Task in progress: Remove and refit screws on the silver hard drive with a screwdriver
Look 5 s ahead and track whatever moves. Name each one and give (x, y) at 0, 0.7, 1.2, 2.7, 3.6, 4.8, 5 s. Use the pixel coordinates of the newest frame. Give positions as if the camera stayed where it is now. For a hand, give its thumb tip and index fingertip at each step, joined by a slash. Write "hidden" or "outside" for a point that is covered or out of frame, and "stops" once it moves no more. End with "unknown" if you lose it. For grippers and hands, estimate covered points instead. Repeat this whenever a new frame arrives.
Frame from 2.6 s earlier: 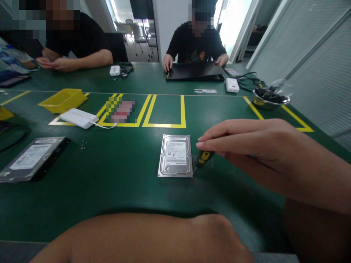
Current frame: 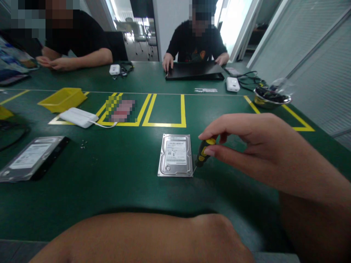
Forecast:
right hand: (211, 149)/(204, 146) (215, 152)/(201, 147) (215, 155)/(199, 154) (216, 154)/(201, 156) (216, 158)/(205, 155) (207, 161)/(194, 157) (196, 163)/(190, 153)

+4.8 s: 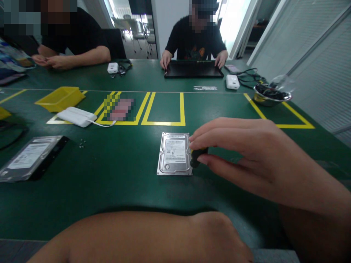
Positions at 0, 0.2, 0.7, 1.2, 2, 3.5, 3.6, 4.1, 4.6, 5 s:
right hand: (205, 159)/(192, 155) (193, 161)/(187, 152) (197, 160)/(186, 152) (198, 155)/(190, 151) (205, 154)/(184, 150) (197, 162)/(182, 157) (199, 160)/(182, 155) (194, 159)/(194, 163) (204, 154)/(191, 149) (208, 153)/(188, 151)

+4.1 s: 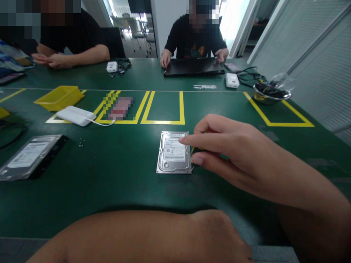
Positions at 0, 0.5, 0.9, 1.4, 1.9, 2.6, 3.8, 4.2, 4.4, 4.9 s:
black and yellow screwdriver: (196, 153) (197, 154) (195, 153) (198, 153) (191, 154) (192, 156) (195, 157) (194, 156) (202, 145) (199, 128)
right hand: (193, 156)/(193, 161) (203, 151)/(190, 146) (207, 150)/(187, 148) (185, 155)/(204, 152) (202, 153)/(190, 149) (217, 152)/(195, 154) (185, 148)/(207, 145) (190, 145)/(208, 146) (206, 138)/(224, 137) (202, 130)/(209, 130)

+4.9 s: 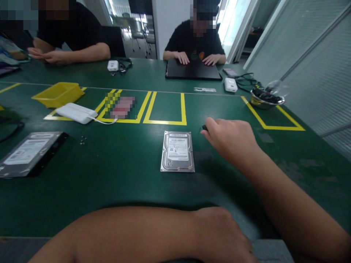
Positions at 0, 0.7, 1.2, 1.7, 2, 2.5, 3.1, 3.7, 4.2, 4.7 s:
black and yellow screwdriver: (205, 128) (194, 127) stops
silver hard drive: (178, 151) (178, 151) (178, 151) (178, 151) (178, 151) (177, 151) (173, 148) (172, 148) stops
left hand: outside (241, 262)/outside outside (239, 262)/outside (236, 261)/outside outside (239, 262)/outside outside/(235, 262) outside outside
right hand: (206, 130)/(212, 130) (194, 133)/(197, 129) (195, 131)/(192, 129) (175, 157)/(184, 130) (176, 180)/(182, 138) (183, 173)/(182, 137) (169, 170)/(174, 127) (147, 164)/(156, 127) (156, 157)/(157, 127) (157, 159)/(157, 128)

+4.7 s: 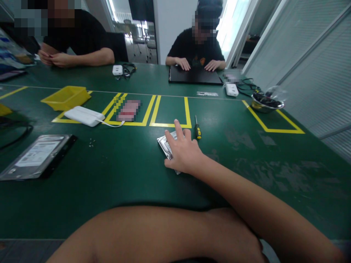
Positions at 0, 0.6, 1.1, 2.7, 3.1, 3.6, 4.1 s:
silver hard drive: (177, 150) (177, 149) (174, 151) (298, 154) (312, 155) (309, 155) (307, 154)
left hand: outside outside outside (250, 262)/(248, 262) (250, 260)/(250, 262) (249, 259)/(249, 262) (253, 262)/outside
right hand: (166, 161)/(166, 131) (167, 163)/(166, 128) (166, 164)/(163, 125) (280, 152)/(306, 127) (293, 152)/(322, 128) unknown

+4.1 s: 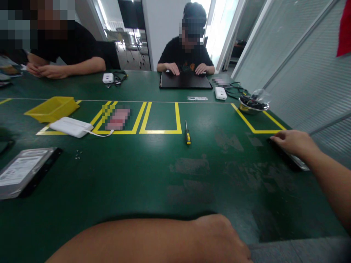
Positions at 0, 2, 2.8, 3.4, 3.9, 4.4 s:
left hand: outside (233, 262)/outside outside outside outside (234, 262)/outside

